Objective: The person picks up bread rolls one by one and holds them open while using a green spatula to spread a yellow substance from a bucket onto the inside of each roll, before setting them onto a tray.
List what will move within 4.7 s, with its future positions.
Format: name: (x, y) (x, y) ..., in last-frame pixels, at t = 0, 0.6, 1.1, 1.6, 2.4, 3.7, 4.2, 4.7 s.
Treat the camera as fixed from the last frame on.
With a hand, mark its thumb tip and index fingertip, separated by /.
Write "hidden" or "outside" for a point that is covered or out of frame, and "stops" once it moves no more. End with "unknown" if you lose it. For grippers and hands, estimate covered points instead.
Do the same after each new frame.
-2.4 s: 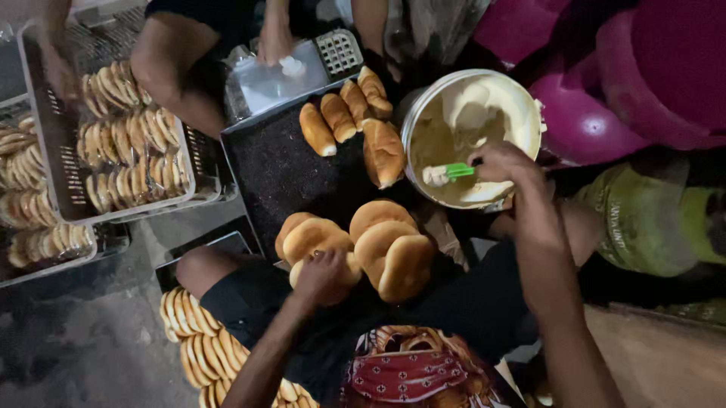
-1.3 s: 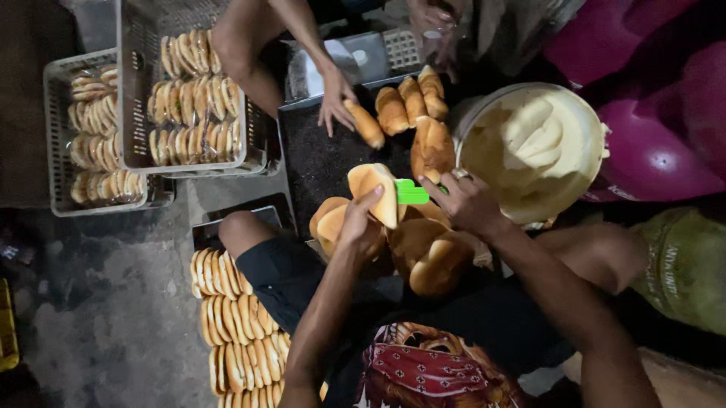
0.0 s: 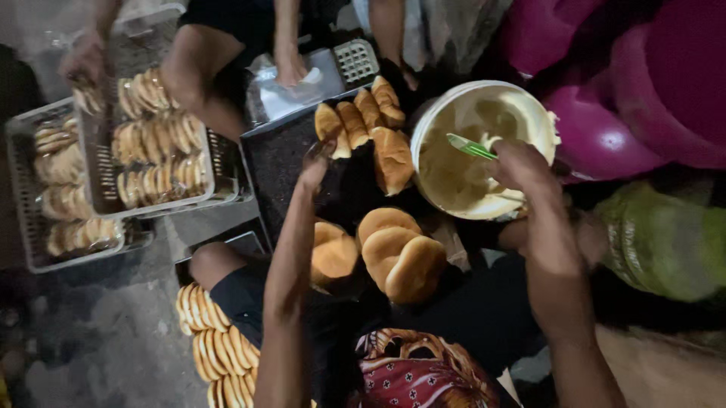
green spatula: (474, 148) (479, 192) (444, 185) (371, 212) (422, 159) (463, 172) (432, 188) (379, 206)
bread roll: (330, 128) (117, 79) stops
bread roll: (334, 256) (330, 245) (328, 266) (345, 240) (298, 188) (332, 137) stops
bread roll: (324, 233) (324, 233) (324, 233) (324, 233) (324, 233) (357, 237) (344, 216) (338, 210)
left hand: (332, 144)/(333, 143) (364, 256)/(342, 215) (340, 273)/(344, 241) (331, 207)/(354, 198) (297, 184)/(305, 174) (372, 251)/(367, 201) (322, 187)/(347, 189) (325, 192)/(351, 192)
right hand: (488, 168)/(496, 160) (490, 185)/(493, 183) (472, 194)/(465, 188) (394, 212)/(379, 199) (456, 168)/(434, 154) (460, 176)/(465, 177) (449, 198)/(444, 191) (400, 197)/(383, 187)

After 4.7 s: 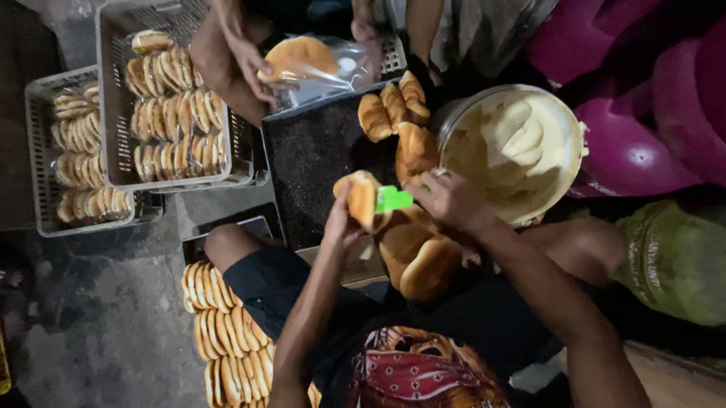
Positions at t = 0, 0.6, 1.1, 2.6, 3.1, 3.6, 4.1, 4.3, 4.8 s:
green spatula: (396, 199) (456, 134) (470, 127) (431, 180) (392, 205) (432, 158) (462, 137) (474, 146) (464, 166)
bread roll: (361, 198) (324, 170) (344, 134) (303, 77) (303, 77) (303, 77) hidden hidden hidden
bread roll: (430, 269) (430, 269) (430, 269) (371, 196) (358, 206) (323, 170) (342, 154) (349, 128) (351, 130)
left hand: (340, 182)/(365, 183) (332, 172)/(326, 154) (347, 149)/(339, 139) (375, 185)/(384, 188) (345, 182)/(370, 185) (334, 173)/(330, 158) (344, 160)/(339, 148) (365, 155)/(353, 136) (431, 260)/(433, 227)
right hand: (418, 191)/(402, 181) (487, 151)/(475, 127) (494, 144)/(491, 122) (446, 191)/(442, 187) (409, 210)/(402, 191) (457, 173)/(451, 158) (486, 150)/(486, 131) (486, 155)/(491, 140) (466, 186)/(465, 178)

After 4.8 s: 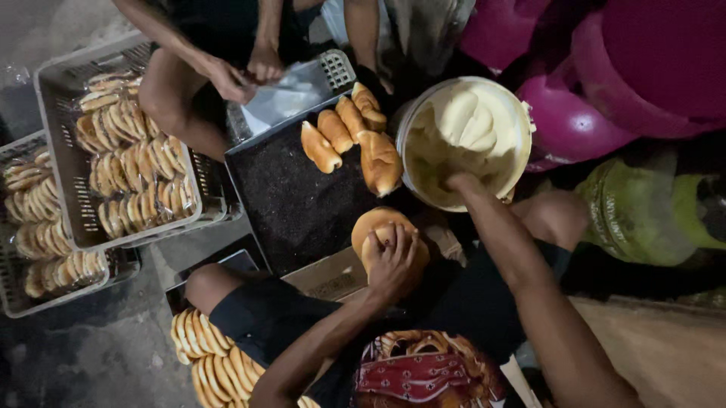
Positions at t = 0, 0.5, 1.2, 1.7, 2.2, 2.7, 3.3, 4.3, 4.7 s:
green spatula: (429, 164) (424, 184) (363, 205) (410, 145) (428, 156) (421, 169) (411, 185) (398, 155) (419, 140)
bread roll: (392, 254) (348, 234) (323, 214) (309, 190) (294, 148) (303, 148) stops
bread roll: (377, 224) (377, 224) (377, 224) (377, 224) (377, 224) (385, 253) (355, 240) (288, 189) (294, 199)
left hand: (417, 260)/(412, 228) (345, 213)/(355, 212) (330, 208)/(338, 198) (312, 202)/(295, 184) (311, 167)/(299, 159) (415, 268)/(414, 240) (353, 222)/(364, 214) (299, 188)/(289, 176) (299, 195)/(297, 181)
right hand: (439, 182)/(437, 175) (443, 187)/(439, 182) (390, 194)/(371, 187) (438, 154)/(430, 133) (442, 159)/(450, 152) (453, 183)/(446, 178) (431, 194)/(425, 188) (430, 165)/(412, 151) (450, 151)/(440, 132)

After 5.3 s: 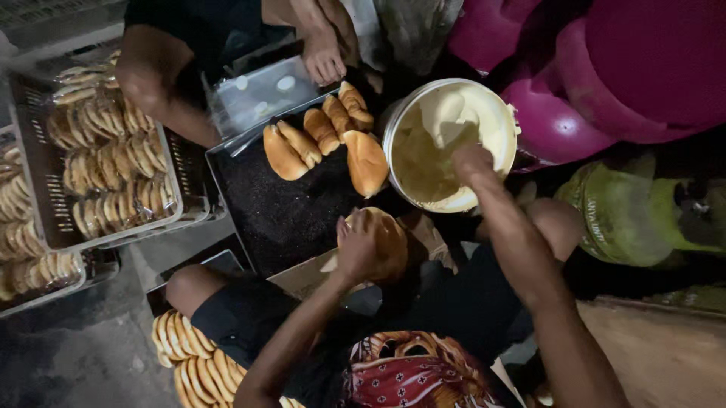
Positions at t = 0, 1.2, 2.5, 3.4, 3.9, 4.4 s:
green spatula: hidden (358, 215) (441, 136) (395, 161) (411, 136) (394, 166)
bread roll: (373, 240) (328, 224) (252, 170) (252, 162) stops
bread roll: hidden (373, 248) (373, 248) (369, 222) (356, 214) (372, 219)
left hand: (385, 254)/(378, 214) (307, 191)/(329, 193) (253, 167)/(247, 162) (373, 239)/(371, 197) (348, 228)/(360, 197) (356, 228)/(376, 200)
right hand: (454, 159)/(458, 159) (382, 204)/(366, 198) (455, 148)/(451, 132) (407, 181)/(400, 196) (416, 157)/(401, 177) (407, 185)/(397, 201)

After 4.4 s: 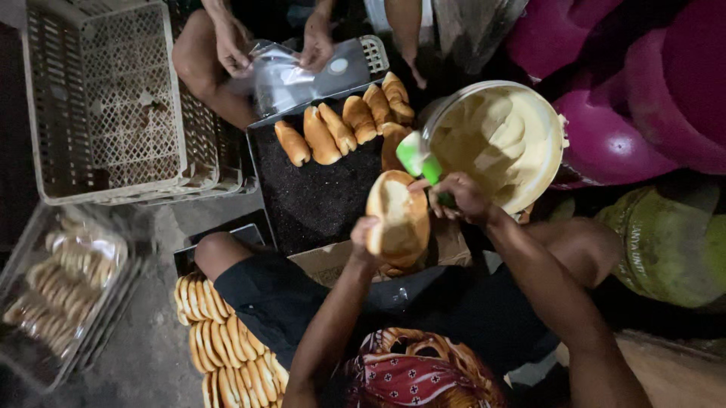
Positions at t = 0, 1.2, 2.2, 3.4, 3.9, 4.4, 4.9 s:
green spatula: (427, 165) (498, 204) (385, 210) (508, 153) (557, 134) (578, 121) (638, 108)
bread roll: (397, 215) (352, 227) (341, 206) (301, 138) (294, 147) stops
bread roll: (402, 239) (402, 239) (402, 239) (402, 239) (394, 230) (423, 209) (495, 85)
left hand: (380, 222)/(403, 197) (344, 216)/(366, 212) (346, 203)/(354, 195) (316, 143)/(307, 143) (416, 257)/(411, 214) (419, 228)/(419, 190) (496, 97)/(485, 77)
right hand: (437, 187)/(424, 201) (522, 204)/(520, 198) (413, 207)/(395, 194) (513, 165)/(517, 149) (571, 158)/(571, 143) (588, 151)/(595, 132) (635, 141)/(643, 128)

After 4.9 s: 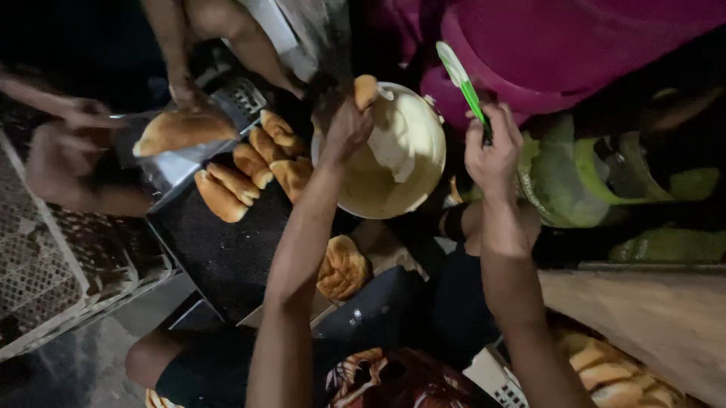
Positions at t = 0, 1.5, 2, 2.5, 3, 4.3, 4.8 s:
green spatula: (468, 91) (424, 126) (326, 226) (329, 198) (303, 240) (428, 189) (305, 234)
bread roll: (364, 93) (329, 216) (288, 243) (290, 264) (283, 263) (291, 256) (299, 263)
left hand: (370, 104)/(354, 88) (282, 220)/(319, 198) (250, 255)/(284, 213) (289, 278)/(300, 247) (243, 260)/(279, 236) (271, 247)/(293, 234) (262, 250)/(297, 234)
right hand: (480, 121)/(480, 108) (440, 141)/(436, 131) (346, 226)/(348, 226) (350, 214)/(353, 208) (333, 240)/(316, 230) (440, 180)/(438, 176) (332, 230)/(319, 221)

